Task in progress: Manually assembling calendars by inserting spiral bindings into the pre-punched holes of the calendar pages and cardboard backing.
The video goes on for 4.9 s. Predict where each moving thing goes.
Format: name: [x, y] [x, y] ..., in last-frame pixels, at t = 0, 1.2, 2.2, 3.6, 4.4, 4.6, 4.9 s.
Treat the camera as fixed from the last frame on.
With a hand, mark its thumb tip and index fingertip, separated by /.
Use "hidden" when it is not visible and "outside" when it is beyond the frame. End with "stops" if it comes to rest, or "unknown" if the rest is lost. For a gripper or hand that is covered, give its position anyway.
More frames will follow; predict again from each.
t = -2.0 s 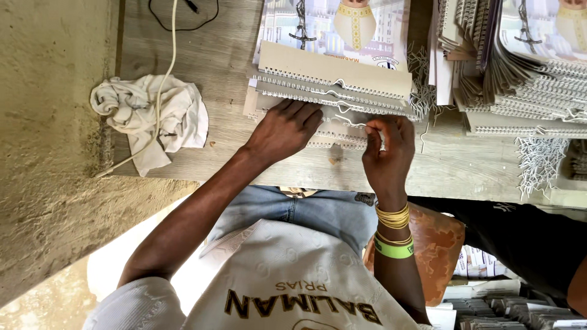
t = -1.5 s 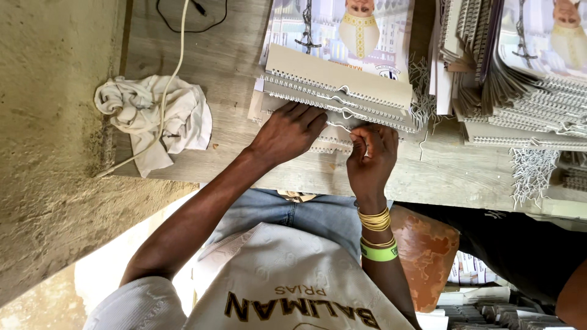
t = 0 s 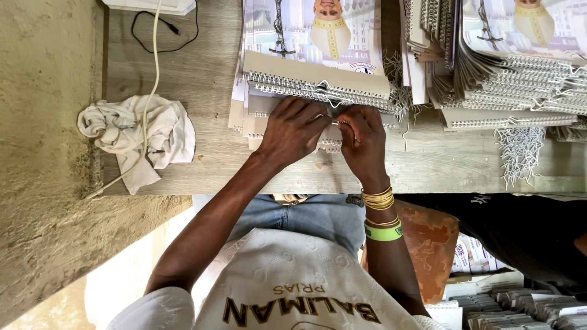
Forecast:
white wire hanger hook: [334, 123] [341, 120] [322, 114] stops
white wire hanger hook: hidden hidden hidden hidden [320, 133] [314, 133] [302, 132]
spiral-bound calendar with cardboard backing: [326, 112] [317, 109] [323, 109] [318, 111] [313, 116] stops
left hand: [324, 114]/[325, 122] [326, 114]/[334, 115] [299, 144]/[314, 130] [304, 138]/[307, 130] [299, 130]/[303, 129] [284, 125]/[288, 124] [290, 124]/[293, 125]
right hand: [339, 118]/[339, 118] [339, 117]/[342, 116] [405, 147]/[410, 149] [426, 150]/[427, 148] [339, 135]/[332, 138] [330, 138]/[323, 141] [316, 137]/[312, 137]

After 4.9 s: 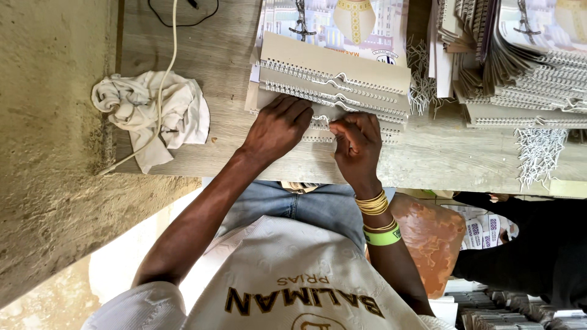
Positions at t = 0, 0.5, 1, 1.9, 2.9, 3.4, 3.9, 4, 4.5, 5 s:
white wire hanger hook: [322, 119] [347, 122] [360, 115] hidden hidden hidden [350, 97] stops
white wire hanger hook: hidden hidden hidden hidden hidden hidden [361, 107] [361, 107] [348, 121] [338, 122]
spiral-bound calendar with cardboard backing: [333, 103] [348, 84] [348, 89] hidden hidden hidden hidden hidden hidden hidden
spiral-bound calendar with cardboard backing: [326, 116] [343, 111] [347, 101] [355, 88] [341, 97] stops
spiral-bound calendar with cardboard backing: hidden hidden hidden [353, 122] [353, 122] [353, 122] [342, 107] [341, 108] [342, 114] [335, 116]
left hand: [308, 110]/[311, 111] [342, 115]/[346, 113] [347, 105]/[352, 108] [348, 104]/[358, 98] [320, 128]/[324, 120] [317, 119]/[317, 107] [316, 106]/[319, 99] [314, 108]/[316, 98] [315, 114]/[317, 115] [314, 114]/[317, 116]
right hand: [335, 126]/[332, 126] [356, 119]/[356, 116] [363, 113]/[361, 112] [431, 121]/[437, 120] [415, 148]/[412, 142] [373, 134]/[371, 116] [378, 112]/[372, 109] [380, 111]/[372, 109] [367, 120]/[362, 122] [353, 123]/[350, 126]

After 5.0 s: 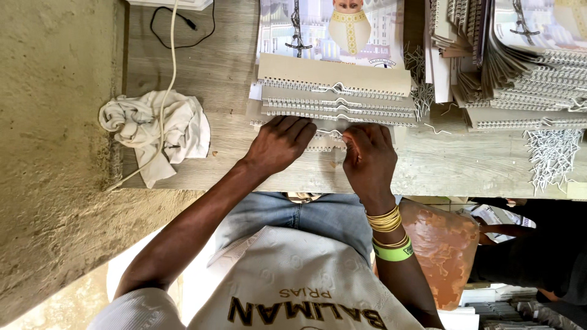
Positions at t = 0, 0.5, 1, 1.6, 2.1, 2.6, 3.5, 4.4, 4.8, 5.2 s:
white wire hanger hook: [333, 133] [313, 124] [337, 138] [340, 131] [341, 131] [343, 130] [340, 133] [333, 123] [342, 104] hidden
spiral-bound calendar with cardboard backing: [338, 116] [338, 116] [341, 103] [342, 110] hidden hidden hidden hidden hidden hidden
spiral-bound calendar with cardboard backing: [328, 127] [318, 119] [332, 124] [334, 122] [333, 120] [334, 119] [332, 122] [324, 115] [328, 100] [335, 116]
left hand: [308, 126]/[311, 128] [292, 112]/[294, 120] [333, 133]/[328, 131] [321, 126]/[332, 126] [327, 118]/[328, 125] [326, 119]/[328, 126] [329, 121]/[328, 129] [295, 113]/[300, 114] [330, 137]/[331, 135] [345, 128]/[340, 125]
right hand: [348, 134]/[344, 136] [329, 126]/[324, 129] [341, 132]/[345, 125] [340, 129]/[340, 127] [340, 126]/[341, 124] [341, 128]/[338, 127] [339, 127]/[341, 129] [348, 120]/[355, 122] [351, 105]/[356, 104] [362, 117]/[364, 121]

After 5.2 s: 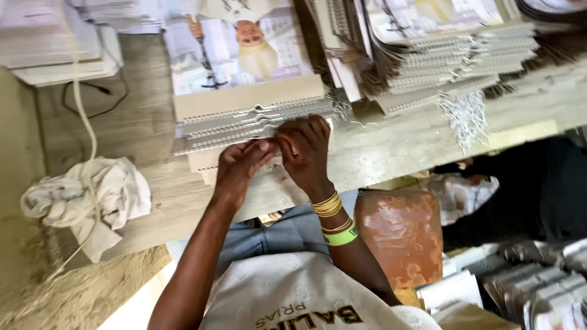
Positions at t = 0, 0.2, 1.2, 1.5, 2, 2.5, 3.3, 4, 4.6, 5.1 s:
white wire hanger hook: hidden hidden [263, 148] [264, 152] [263, 149] [255, 150] [259, 156] [269, 142] [271, 139] [260, 132]
spiral-bound calendar with cardboard backing: [254, 138] [248, 116] [256, 135] [256, 135] [256, 135] [256, 135] [246, 125] [246, 123] [246, 123] hidden
spiral-bound calendar with cardboard backing: [257, 154] [257, 154] [265, 150] [264, 149] [261, 149] [261, 147] [257, 138] [259, 133] [259, 130] [254, 132]
left hand: [268, 145]/[266, 144] [270, 138]/[264, 122] [242, 150]/[246, 149] [245, 151]/[245, 152] [246, 148]/[245, 149] [245, 148]/[244, 149] [253, 148]/[252, 147] [257, 135]/[260, 140] [272, 136]/[265, 140] [265, 155]/[264, 142]
right hand: [277, 132]/[279, 135] [337, 130]/[337, 126] [288, 145]/[282, 147] [285, 146]/[285, 150] [286, 147]/[286, 150] [277, 148]/[278, 151] [267, 145]/[268, 143] [271, 136]/[272, 139] [270, 136]/[273, 136] [317, 141]/[317, 139]

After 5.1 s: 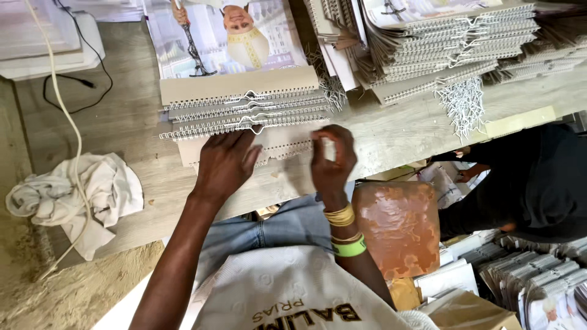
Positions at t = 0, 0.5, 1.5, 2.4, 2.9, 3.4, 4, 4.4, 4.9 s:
bunch of white wire hooks: [331, 87] [331, 87] [334, 91] [368, 105] [360, 105] [367, 100] [355, 101] [350, 95] [349, 95]
spiral-bound calendar with cardboard backing: [248, 126] [250, 143] [241, 129] stops
left hand: [259, 150]/[257, 137] [264, 167]/[257, 153] [248, 140]/[243, 133] [251, 145]/[246, 139] [251, 149]/[245, 141] [253, 148]/[247, 140] [255, 150]/[249, 140] [254, 164]/[248, 138] [221, 157]/[238, 141]
right hand: [313, 134]/[313, 133] [312, 113]/[319, 108] [324, 112]/[326, 99] [328, 104]/[327, 81] [315, 101]/[312, 80] [340, 109]/[331, 100] [344, 118]/[335, 113] [333, 116]/[332, 114] [334, 122]/[333, 119]

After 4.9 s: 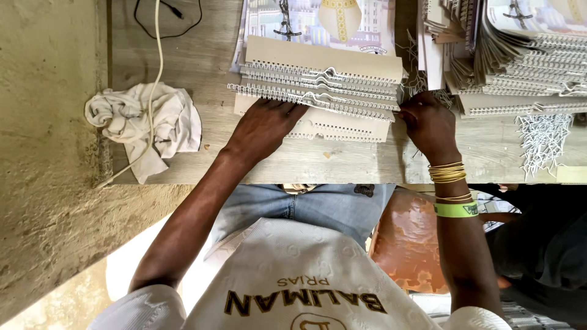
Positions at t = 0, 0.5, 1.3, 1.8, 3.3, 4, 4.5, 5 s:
white wire hanger hook: hidden hidden [387, 144] [384, 144] [325, 108] [303, 105] [304, 106] [321, 114]
spiral-bound calendar with cardboard backing: [312, 99] [310, 102] [308, 101] [313, 100] [311, 89] [311, 89] [312, 82] [319, 73]
spiral-bound calendar with cardboard backing: [316, 119] [316, 119] [316, 119] [316, 119] [320, 110] [310, 101] [312, 101] [323, 93]
left hand: [286, 119]/[308, 108] [291, 124]/[303, 113] [293, 122]/[303, 113] [292, 125]/[307, 110] [301, 99]/[301, 103] [283, 94]/[284, 99] [289, 95]/[289, 95] [320, 112]/[314, 115]
right hand: [401, 115]/[401, 112] [425, 106]/[422, 109] [404, 140]/[399, 135] [402, 147]/[399, 143] [347, 113]/[339, 114] [322, 108]/[317, 112] [304, 116]/[313, 105] [321, 110]/[327, 110]

